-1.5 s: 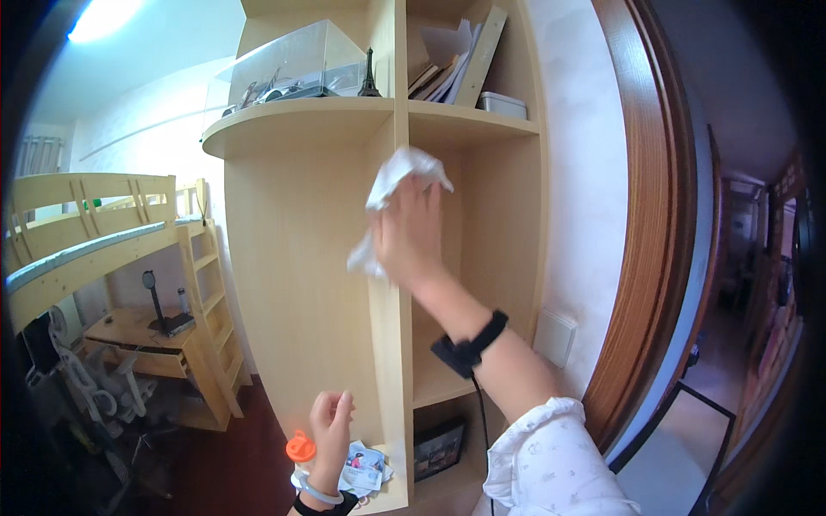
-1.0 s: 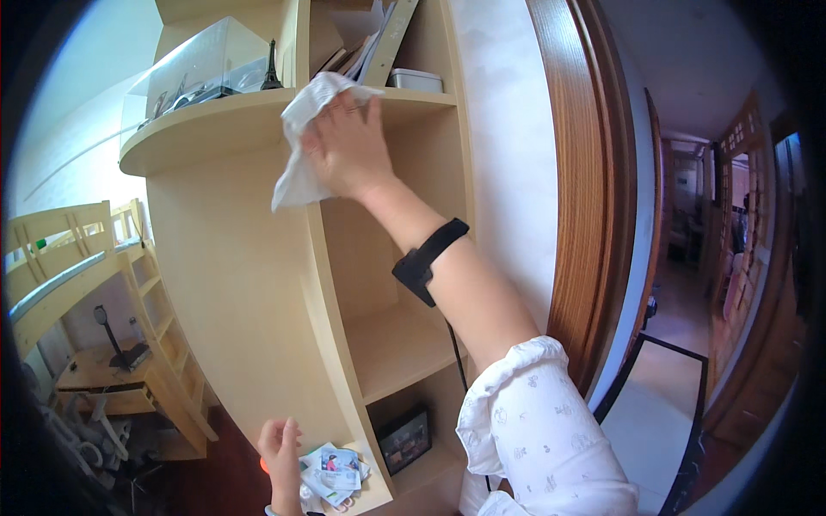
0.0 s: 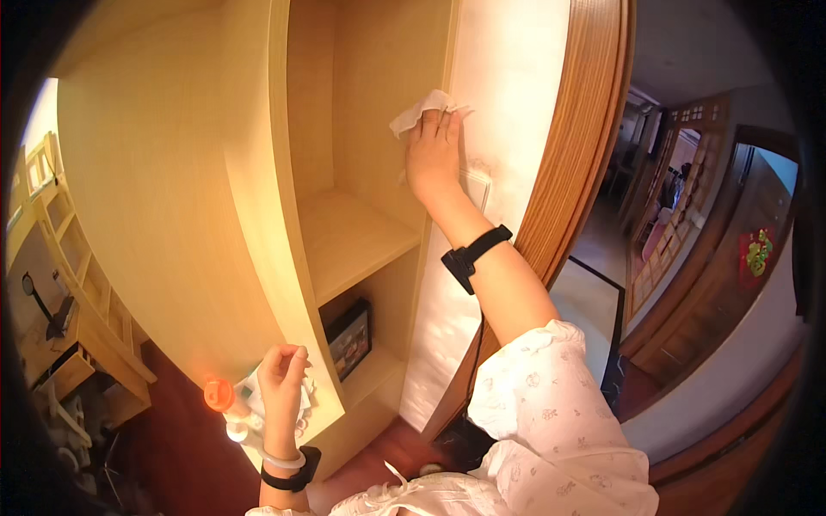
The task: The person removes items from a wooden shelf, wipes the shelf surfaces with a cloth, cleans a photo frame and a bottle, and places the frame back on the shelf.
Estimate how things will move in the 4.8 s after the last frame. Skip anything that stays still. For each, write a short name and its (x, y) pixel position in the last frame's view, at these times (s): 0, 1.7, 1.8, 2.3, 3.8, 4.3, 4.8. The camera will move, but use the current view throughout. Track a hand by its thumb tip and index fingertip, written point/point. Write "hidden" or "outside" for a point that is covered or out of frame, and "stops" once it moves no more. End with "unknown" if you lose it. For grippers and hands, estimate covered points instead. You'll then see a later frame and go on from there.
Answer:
white cleaning cloth: (426, 114) (257, 229) (258, 229) (377, 229) (316, 329) (315, 346) (308, 284)
left hand: (303, 348)/(303, 352) (231, 379)/(236, 383) (233, 379)/(239, 383) (303, 374)/(307, 376) (292, 341)/(287, 334) (284, 358)/(287, 355) (276, 354)/(279, 351)
right hand: (417, 153)/(422, 121) (263, 247)/(260, 242) (264, 249)/(260, 243) (381, 244)/(376, 237) (303, 320)/(308, 302) (314, 325)/(312, 316) (306, 272)/(305, 268)

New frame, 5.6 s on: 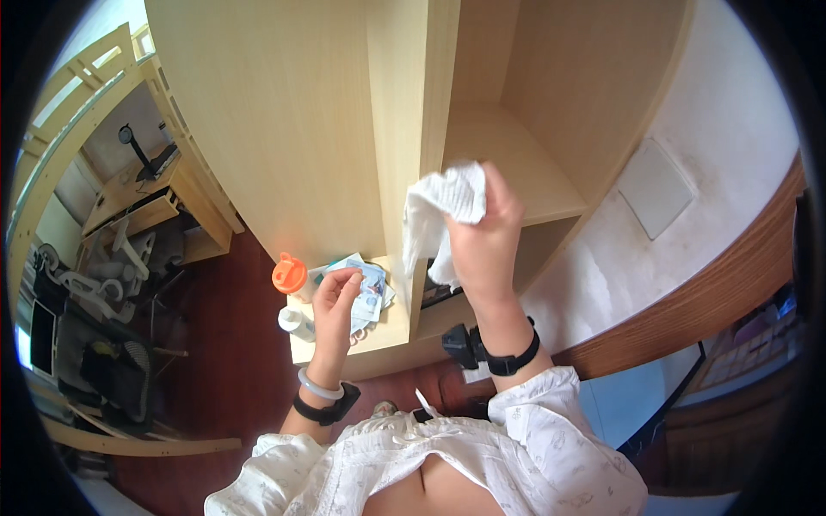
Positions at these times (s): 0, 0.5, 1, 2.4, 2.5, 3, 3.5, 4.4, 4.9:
white cleaning cloth: (439, 206) (438, 195) (436, 30) (444, 207) (442, 217) (441, 202) (427, 131) outside hidden
left hand: (358, 274)/(360, 269) (356, 278)/(361, 275) (351, 283)/(353, 277) (344, 292)/(350, 288) (344, 292)/(349, 288) (347, 289)/(350, 283) (348, 295)/(350, 292) (342, 288)/(344, 283) (330, 275)/(335, 270)
right hand: (439, 189)/(451, 188) (436, 173)/(451, 175) outside/(467, 1) (447, 189)/(450, 186) (443, 193)/(445, 190) (446, 186)/(446, 182) (437, 97)/(446, 99) unknown

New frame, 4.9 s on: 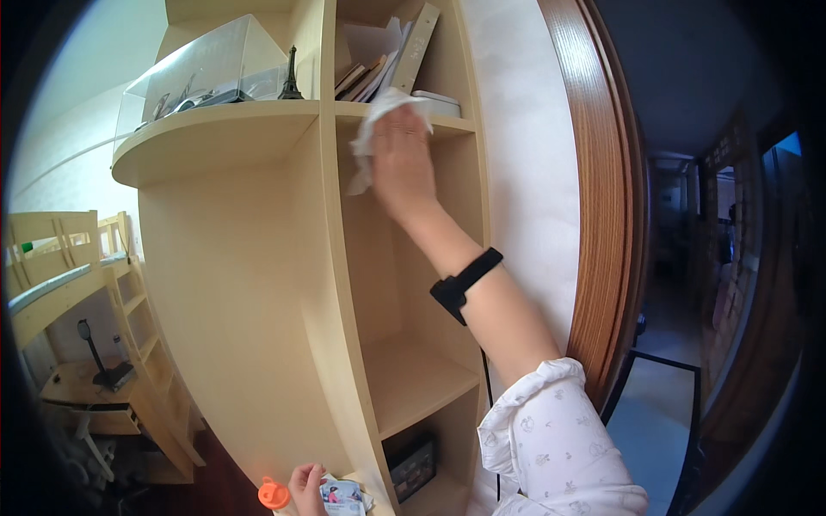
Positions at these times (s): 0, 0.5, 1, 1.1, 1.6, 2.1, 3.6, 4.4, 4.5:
white cleaning cloth: (377, 126) (449, 217) (401, 211) (393, 206) (295, 194) (303, 184) (424, 326) (459, 268) (463, 337)
left hand: (317, 473)/(320, 470) (321, 460)/(322, 460) (293, 463)/(296, 463) (289, 462)/(292, 463) (281, 446)/(283, 447) (272, 454)/(274, 456) (306, 481)/(310, 480) (312, 483)/(317, 484) (313, 484)/(318, 484)
right hand: (376, 147)/(378, 114) (455, 236)/(451, 206) (422, 238)/(410, 206) (413, 223)/(406, 199) (302, 208)/(302, 199) (299, 206)/(299, 190) (440, 316)/(430, 306) (478, 260)/(462, 241) (480, 331)/(463, 316)

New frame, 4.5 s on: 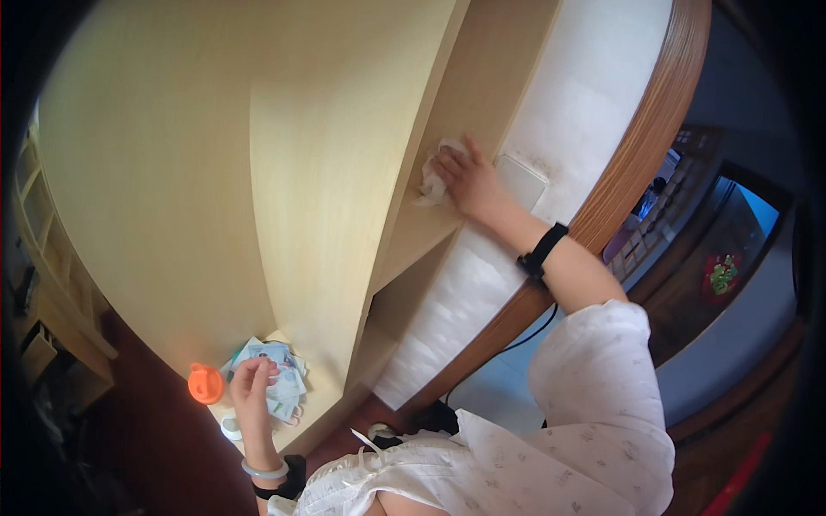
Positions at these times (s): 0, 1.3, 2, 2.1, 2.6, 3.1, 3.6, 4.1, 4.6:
white cleaning cloth: (439, 170) (367, 262) (393, 265) (428, 230) (314, 256) (353, 277) (351, 254) (373, 16) outside
left hand: (263, 360)/(267, 359) (298, 346)/(303, 347) (340, 361)/(340, 360) (346, 362)/(345, 362) (347, 369)/(346, 368) (330, 388)/(332, 388) (325, 396)/(326, 395) (315, 385)/(315, 383) (290, 386)/(289, 380)
right hand: (459, 168)/(444, 146) (387, 261)/(368, 242) (400, 281)/(396, 259) (428, 246)/(430, 224) (332, 251)/(315, 239) (363, 270)/(353, 255) (358, 245)/(352, 246) (398, 12)/(373, 15) outside

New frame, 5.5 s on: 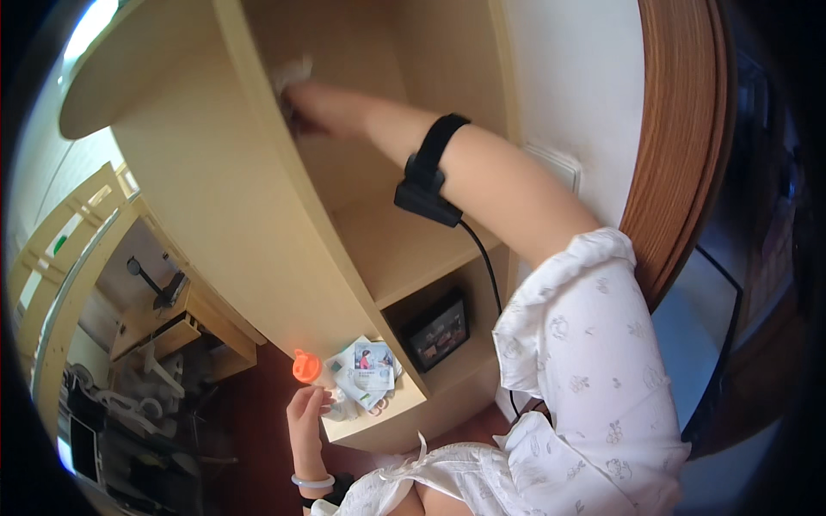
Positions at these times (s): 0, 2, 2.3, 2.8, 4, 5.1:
white cleaning cloth: (292, 85) (495, 245) (482, 295) (515, 398) (524, 420) (459, 437)
black photo frame: (438, 332) (438, 332) (438, 332) (455, 333) (477, 470) (434, 509)
left hand: (319, 388)/(325, 387) (417, 389)/(421, 388) (439, 364)/(433, 354) (434, 345)/(425, 328) (426, 476)/(421, 452) (431, 511)/(409, 505)
right hand: (281, 91)/(272, 106) (485, 267)/(490, 239) (486, 305)/(488, 288) (522, 398)/(514, 385) (516, 420)/(506, 431) (465, 460)/(451, 448)

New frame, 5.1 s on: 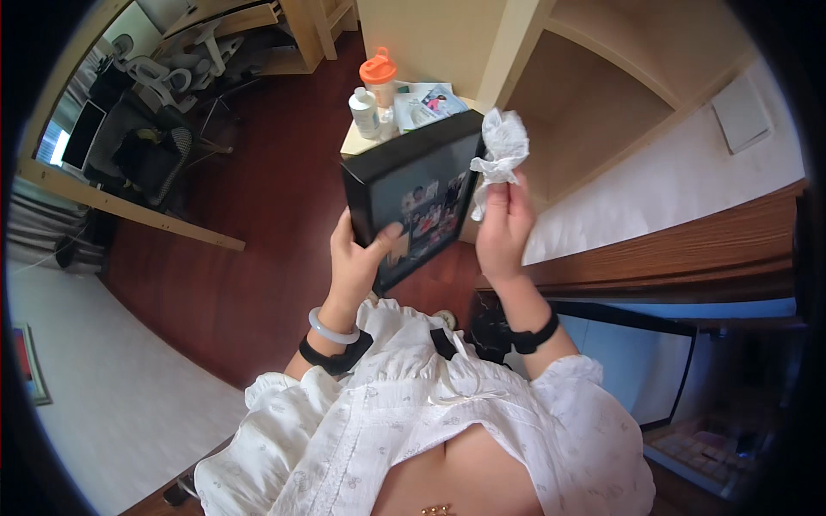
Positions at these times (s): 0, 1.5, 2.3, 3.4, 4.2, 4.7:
white cleaning cloth: (499, 152) (447, 135) (343, 22) (394, 165) (431, 173) (370, 212)
black photo frame: (416, 200) (353, 163) (350, 148) (346, 142) (352, 138) (354, 130)
left hand: (398, 220)/(380, 202) (298, 167)/(316, 153) (270, 121)/(301, 108) (300, 120)/(324, 120) (300, 104)/(325, 105) (301, 102)/(318, 108)
right hand: (484, 181)/(480, 161) (425, 145)/(430, 144) (366, 45)/outside (391, 196)/(388, 155) (427, 190)/(423, 161) (365, 242)/(355, 223)

